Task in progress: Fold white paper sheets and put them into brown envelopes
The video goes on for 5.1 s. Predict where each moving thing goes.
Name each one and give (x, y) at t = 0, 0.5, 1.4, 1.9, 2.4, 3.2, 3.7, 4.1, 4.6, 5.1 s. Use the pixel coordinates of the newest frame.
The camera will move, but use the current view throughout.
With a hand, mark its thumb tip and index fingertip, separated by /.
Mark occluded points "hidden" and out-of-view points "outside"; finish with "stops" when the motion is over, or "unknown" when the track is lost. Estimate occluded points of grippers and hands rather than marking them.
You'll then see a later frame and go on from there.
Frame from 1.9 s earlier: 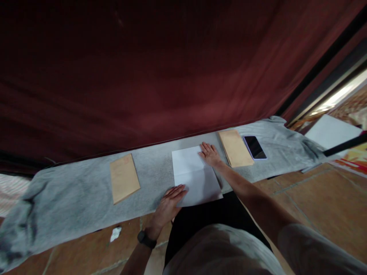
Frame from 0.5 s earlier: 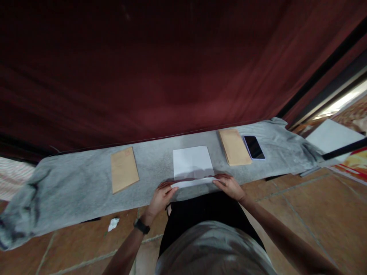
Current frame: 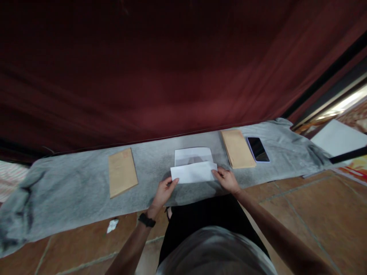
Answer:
left hand: (178, 180)/(179, 180) (180, 165)/(179, 170) (180, 174)/(179, 176) (179, 166)/(175, 167) (179, 165)/(174, 167) (181, 164)/(176, 159) (194, 167)/(194, 156) (189, 164)/(185, 155) (196, 161)/(193, 153) (183, 164)/(178, 155)
right hand: (213, 172)/(214, 176) (212, 162)/(212, 164) (211, 170)/(211, 171) (209, 164)/(212, 157) (208, 162)/(210, 156) (198, 162)/(199, 153) (192, 160)/(191, 154) (201, 158)/(201, 150) (202, 158)/(202, 150) (193, 160)/(192, 151)

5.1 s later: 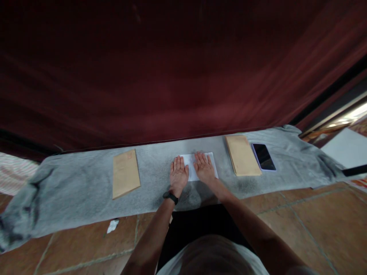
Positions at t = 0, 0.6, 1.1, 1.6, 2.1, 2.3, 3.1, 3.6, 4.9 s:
white paper sheet: (195, 167) (198, 167) (198, 166) (202, 169) (201, 169) (201, 170) (202, 169) (201, 171) (198, 175)
left hand: (186, 168)/(182, 159) (186, 167)/(181, 158) (181, 166)/(179, 158) (205, 193)/(205, 180) (206, 195)/(206, 183) (206, 195)/(207, 182) (205, 195)/(208, 183) (191, 180)/(188, 173) (183, 185)/(176, 174)
right hand: (196, 164)/(196, 156) (206, 157)/(205, 152) (208, 154)/(207, 154) (215, 177)/(215, 178) (192, 178)/(187, 173) (192, 166)/(187, 161) (213, 189)/(210, 177) (213, 193)/(211, 178) (217, 181)/(218, 169)

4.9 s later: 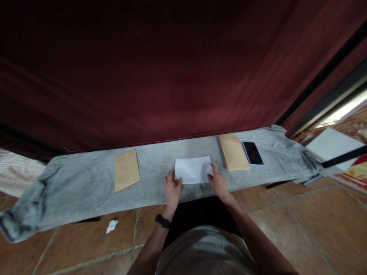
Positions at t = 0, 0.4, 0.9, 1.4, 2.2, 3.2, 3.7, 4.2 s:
white paper sheet: (193, 170) (194, 171) (194, 170) (195, 171) (193, 171) (190, 162) (190, 171) (191, 171)
left hand: (179, 179)/(173, 170) (199, 171)/(195, 162) (199, 169)/(196, 160) (197, 172)/(194, 163) (201, 183)/(198, 172) (177, 174)/(181, 168) (182, 174)/(181, 163) (197, 173)/(198, 165)
right hand: (210, 176)/(212, 165) (209, 176)/(208, 170) (209, 176)/(208, 170) (211, 175)/(210, 167) (197, 168)/(195, 161) (196, 180)/(192, 178) (205, 188)/(196, 178) (203, 190)/(195, 181)

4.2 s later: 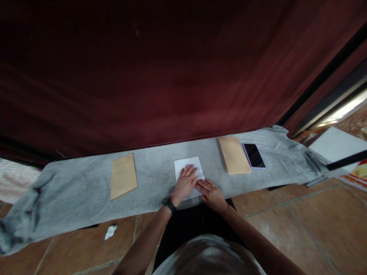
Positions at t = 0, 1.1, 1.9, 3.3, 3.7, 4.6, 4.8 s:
left hand: (196, 178)/(197, 169) (183, 202)/(186, 189) (178, 187)/(184, 184) (176, 176)/(178, 178) (176, 174)/(175, 175) (184, 175)/(186, 168) (190, 180)/(190, 169)
right hand: (203, 195)/(194, 186) (205, 192)/(201, 192) (207, 184)/(201, 181) (199, 170)/(200, 168) (199, 167)/(201, 163) (192, 175)/(190, 166) (193, 175)/(190, 167)

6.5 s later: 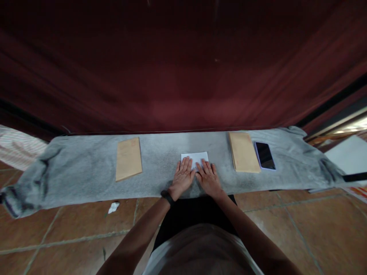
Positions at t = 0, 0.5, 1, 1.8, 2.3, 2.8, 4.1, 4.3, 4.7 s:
white paper sheet: (194, 161) (195, 161) (195, 161) (197, 165) (195, 167) (196, 173) (208, 173) stops
left hand: (193, 171)/(192, 160) (186, 165)/(183, 155) (187, 162)/(185, 154) (187, 166)/(185, 170) (185, 167)/(185, 168) (183, 167)/(183, 164) (140, 179)/(142, 179) (148, 177)/(149, 170) (147, 177)/(148, 176)
right hand: (197, 175)/(197, 164) (197, 174)/(198, 163) (197, 175)/(198, 164) (209, 160)/(210, 153) (194, 173)/(193, 163) (206, 179)/(201, 171) (215, 175)/(215, 172) stops

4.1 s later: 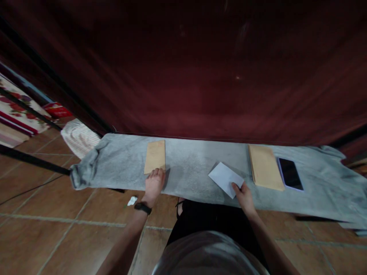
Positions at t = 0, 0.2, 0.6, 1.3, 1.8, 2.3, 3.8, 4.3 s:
white paper sheet: (225, 180) (226, 179) (227, 179) (236, 184) (236, 190) (237, 188) (236, 186) (233, 185)
brown envelope: (155, 157) (155, 156) (161, 157) (199, 173) stops
left hand: (164, 174)/(165, 174) (171, 173)/(172, 168) (170, 173)/(170, 173) (203, 194)/(214, 170) (207, 191)/(220, 169) (207, 194)/(218, 171) (211, 193)/(222, 168) (212, 194)/(223, 169)
right hand: (233, 183)/(233, 180) (234, 184)/(234, 181) (236, 183)/(234, 181) (247, 191)/(244, 188) (249, 198)/(246, 193) (249, 194)/(244, 186) (242, 187)/(239, 186) (238, 186)/(236, 184)

